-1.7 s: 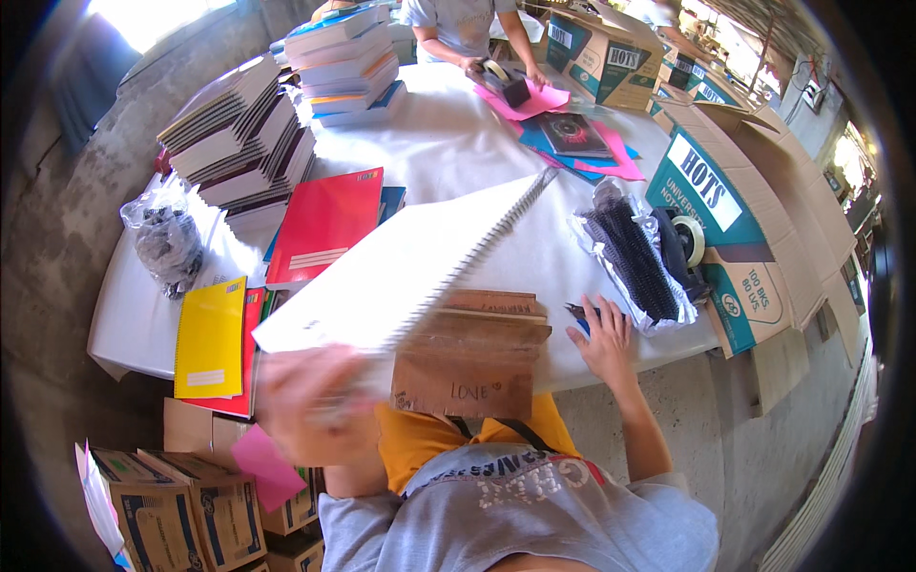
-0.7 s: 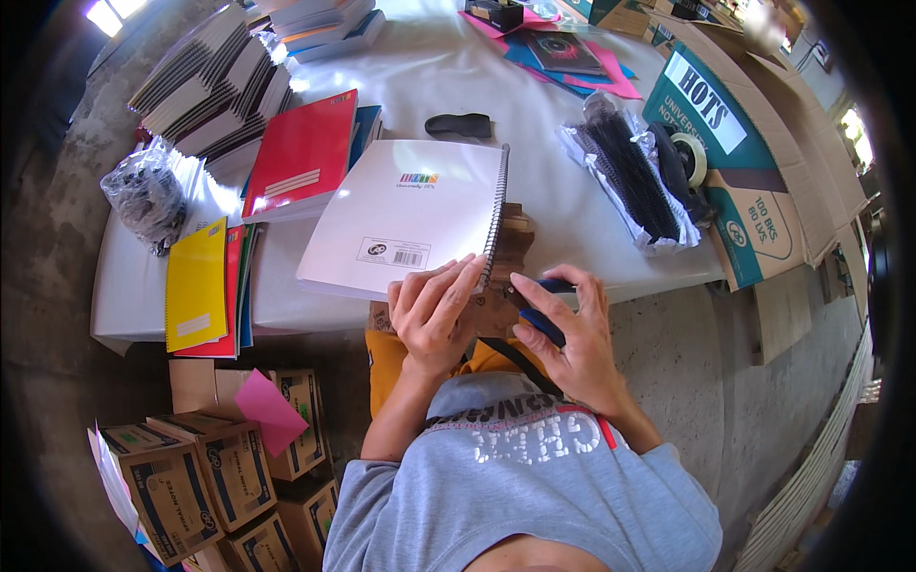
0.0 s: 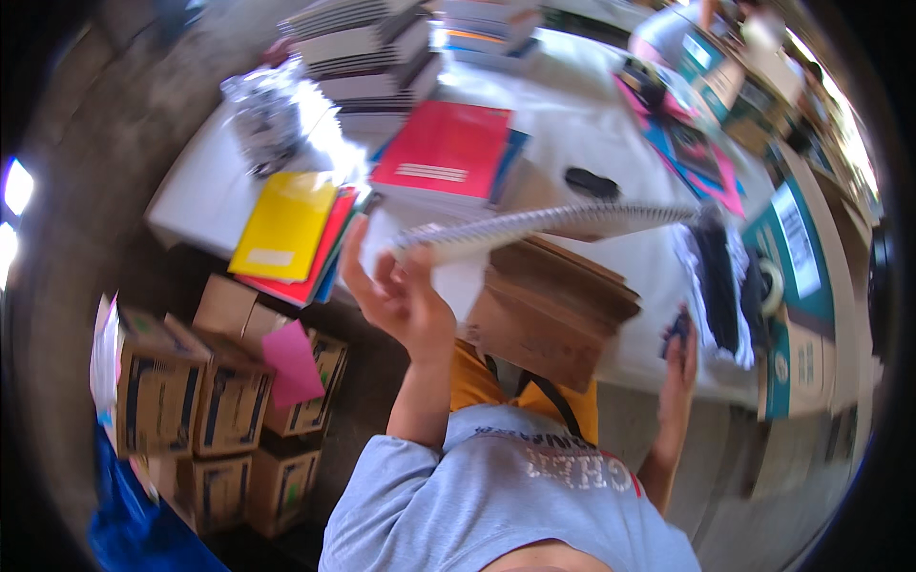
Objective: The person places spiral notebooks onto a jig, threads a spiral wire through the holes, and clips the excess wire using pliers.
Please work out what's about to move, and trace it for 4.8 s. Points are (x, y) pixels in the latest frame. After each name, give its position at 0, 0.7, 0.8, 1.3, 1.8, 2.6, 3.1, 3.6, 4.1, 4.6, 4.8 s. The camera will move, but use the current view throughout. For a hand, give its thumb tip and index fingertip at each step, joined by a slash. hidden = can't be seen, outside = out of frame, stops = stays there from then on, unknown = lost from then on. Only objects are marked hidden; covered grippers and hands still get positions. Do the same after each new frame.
white spiral notebook: (530, 229) (283, 237) stops
blue-handled pliers: (674, 332) (652, 303) stops
pink-red notebook: (445, 150) (445, 150) (445, 150) (458, 149) (478, 153) (497, 111) (511, 97) (532, 336) (548, 308) (565, 157) (558, 191)
left hand: (415, 253)/(367, 233) (235, 278)/(217, 280) (231, 261)/(209, 264) (418, 146)/(403, 150) (420, 153)/(406, 145) (414, 149)/(407, 147) (422, 203)/(407, 175) (478, 315)/(467, 295) (467, 315)/(469, 291) (483, 225)/(473, 202) (478, 249)/(469, 229)
right hand: (671, 338)/(675, 311) (590, 188)/(593, 159) (553, 153)/(555, 146) (503, 143)/(502, 156) (518, 143)/(518, 143) (536, 107)/(546, 105) (606, 198)/(640, 172) (598, 362)/(615, 342) (610, 355)/(627, 334) (653, 239)/(666, 213) (640, 280)/(650, 253)

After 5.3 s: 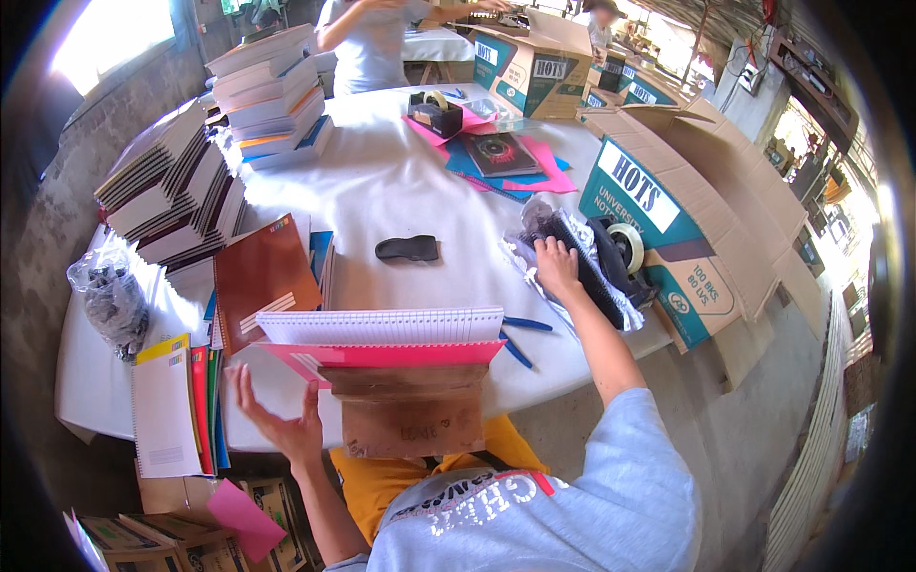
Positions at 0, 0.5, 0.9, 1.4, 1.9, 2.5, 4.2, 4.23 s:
black spiral wire: hidden (541, 275) (543, 300) (546, 301) (546, 313) (528, 334) (542, 365) (550, 363)
left hand: (321, 382)/(253, 367) (490, 342)/(443, 315) (495, 339)/(462, 314) (500, 338)/(480, 318) (501, 339)/(480, 327) (495, 350)/(484, 335) (478, 367)/(439, 352) (478, 369)/(438, 355)
right hand: (539, 262)/(543, 245) (544, 276)/(524, 242) (522, 312)/(510, 294) (513, 334)/(506, 313) (528, 330)/(535, 334) (520, 349)/(508, 332) (491, 323)/(456, 311) (474, 307)/(437, 286)

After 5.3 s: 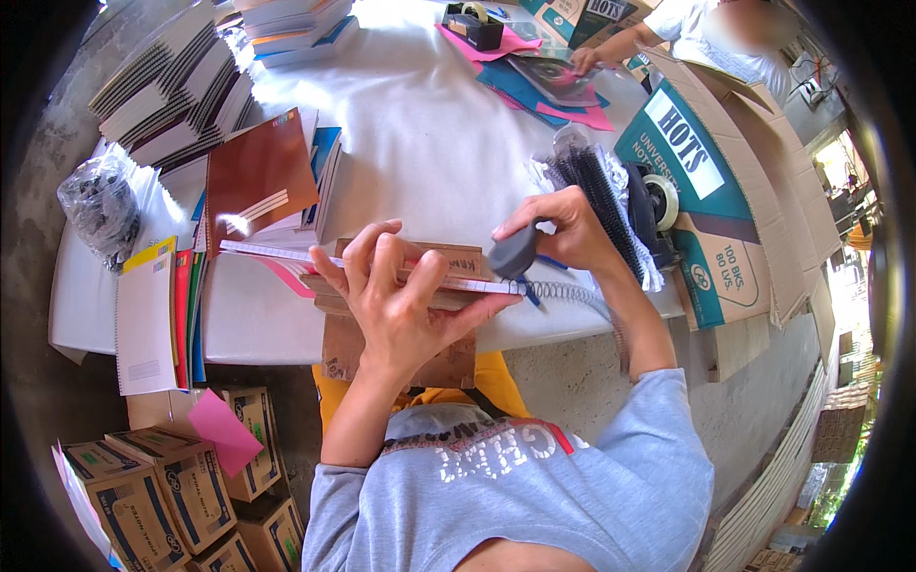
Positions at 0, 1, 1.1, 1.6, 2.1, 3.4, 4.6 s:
pink-red notebook: (369, 272) (355, 265) (352, 257) (354, 259) (398, 257) (408, 263) (422, 249)
black rubber pad: (515, 249) (578, 239) (525, 289) (468, 245) (451, 201) (378, 203) (371, 174)
black spiral wire: (584, 297) (558, 300) (563, 313) (549, 304) (498, 259) (482, 258) (406, 244)
left hand: (500, 297)/(438, 269) (502, 302)/(443, 258) (503, 299)/(444, 234) (481, 295)/(410, 220) (423, 266)/(353, 234) (377, 253)/(298, 229) (345, 260)/(257, 221)
right hand: (527, 248)/(520, 248) (505, 239)/(490, 236) (498, 239)/(482, 238) (475, 241)/(463, 235) (463, 208)/(450, 198) (378, 214)/(360, 204) (328, 204)/(303, 207)

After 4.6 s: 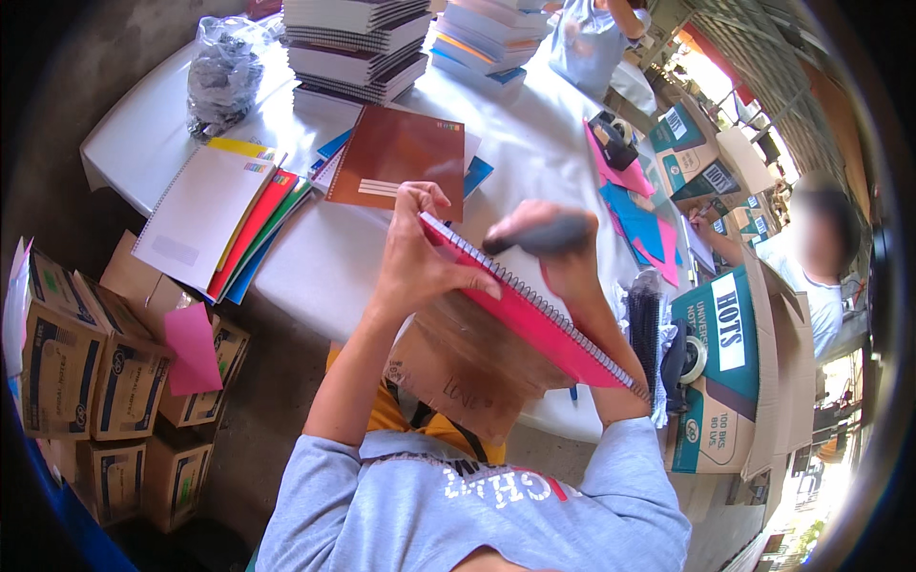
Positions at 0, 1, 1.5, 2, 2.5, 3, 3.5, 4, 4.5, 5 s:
blue-handled pliers: (574, 389) (574, 389) (627, 384) (577, 457) (556, 466) (615, 380) (592, 345) stops
pink-red notebook: (527, 312) (494, 262) (498, 292) (497, 298) (502, 295) (397, 152) (206, 207) stops
brown notebook: (401, 162) (401, 162) (401, 162) (401, 162) (401, 162) (401, 162) (401, 162) (418, 162) (465, 143) (515, 219)
black rubber pad: (541, 236) (549, 252) stops
black spiral wire: (544, 306) (549, 226) (576, 363) (587, 359) (591, 354) (303, 84) (164, 196) stops
left hand: (498, 291)/(430, 207) (405, 158)/(385, 152) (534, 390)/(547, 379) (522, 397)/(561, 378) (527, 398)/(557, 384) (222, 206)/(206, 178) (156, 234)/(133, 226) (370, 172)/(347, 161) (390, 172)/(346, 135) (329, 249)/(306, 212)
right hand: (508, 239)/(490, 228) (580, 327)/(605, 297) (604, 388)/(624, 368) (532, 470)/(575, 428) (557, 479)/(532, 443) (602, 382)/(614, 358) (578, 277)/(588, 259) (465, 159)/(469, 168) (522, 152)/(523, 149) (607, 363)/(646, 300)

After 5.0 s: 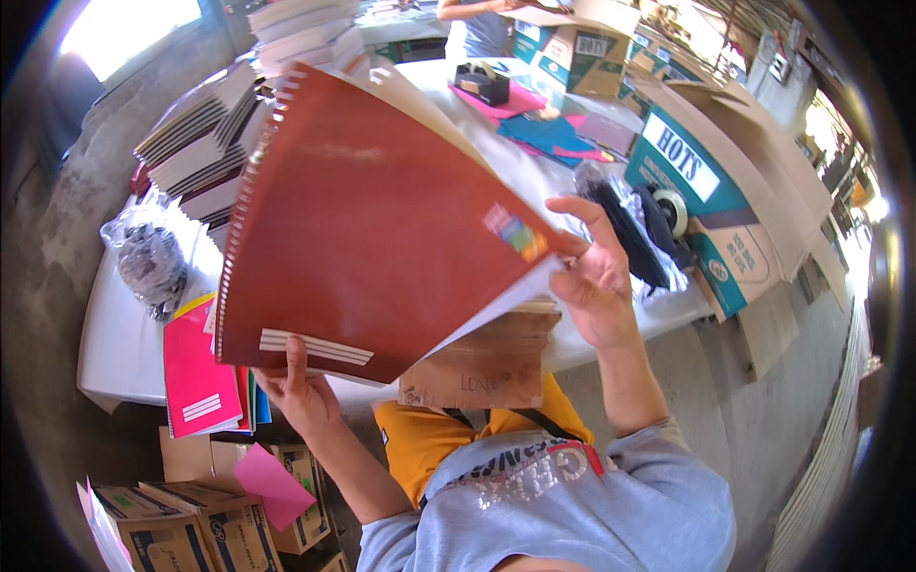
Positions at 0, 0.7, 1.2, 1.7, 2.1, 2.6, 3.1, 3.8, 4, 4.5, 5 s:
brown notebook: (379, 229) (469, 329) (452, 272) (415, 202) (449, 275) (454, 274) (439, 294) (448, 290) (448, 287) (453, 280) (457, 269)
black spiral wire: hidden hidden hidden hidden hidden hidden (596, 181) (726, 257) (710, 253) (666, 289) (615, 269)
left hand: (293, 340)/(262, 324) (414, 356)/(381, 337) (390, 354)/(369, 331) (384, 309)/(359, 291) (372, 346)/(359, 322) (477, 311)/(413, 263) (563, 291)/(522, 264) (551, 288)/(519, 268) (551, 286)/(519, 263) (544, 283)/(513, 259) (533, 275)/(503, 249)
right hand: (540, 282)/(545, 204) (529, 341)/(537, 302) (541, 301)/(547, 268) (525, 218)/(526, 177) (513, 320)/(517, 283) (592, 216)/(588, 194) (619, 194)/(590, 163) (729, 251)/(726, 229) (708, 251)/(705, 233) (675, 291)/(656, 284) (608, 285)/(587, 260)

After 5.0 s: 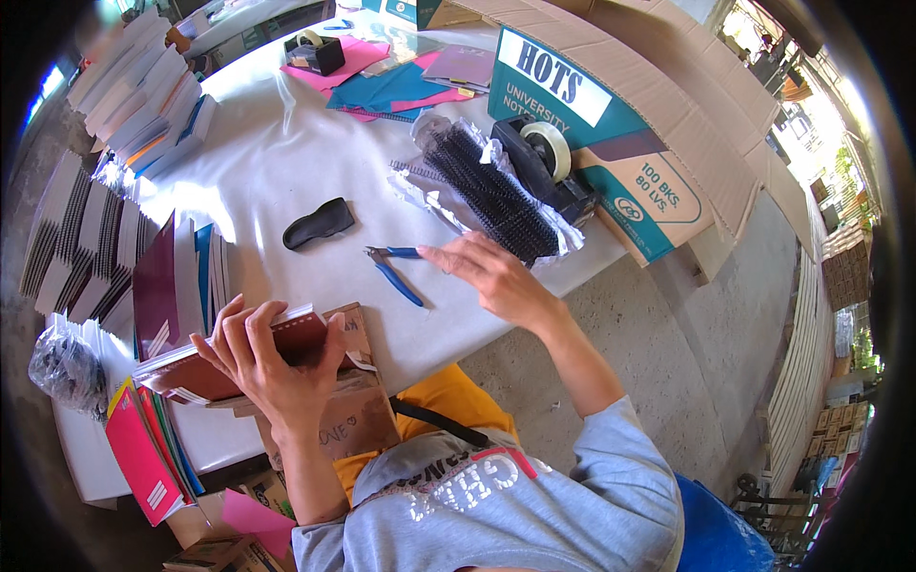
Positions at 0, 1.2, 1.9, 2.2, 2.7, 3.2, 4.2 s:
brown notebook: (233, 357) (240, 376) (235, 372) (230, 374) (234, 377) (236, 388) (224, 384)
black rubber pad: (318, 225) (318, 225) (318, 225) (318, 225) (318, 225) (317, 227) (362, 314)
black spiral wire: (465, 257) (377, 339) (372, 343) (383, 337) (402, 343) (416, 394) (400, 358)
left hand: (333, 318)/(280, 308) (362, 343)/(316, 342) (361, 350)/(301, 340) (341, 354)/(291, 341) (331, 355)/(279, 353) (337, 374)/(284, 359) (334, 361)/(278, 363)
right hand: (462, 277)/(418, 260) (374, 343)/(342, 339) (375, 351)/(338, 323) (371, 344)/(337, 327) (375, 338)/(339, 314) (343, 233)/(313, 216) (345, 324)/(334, 323)

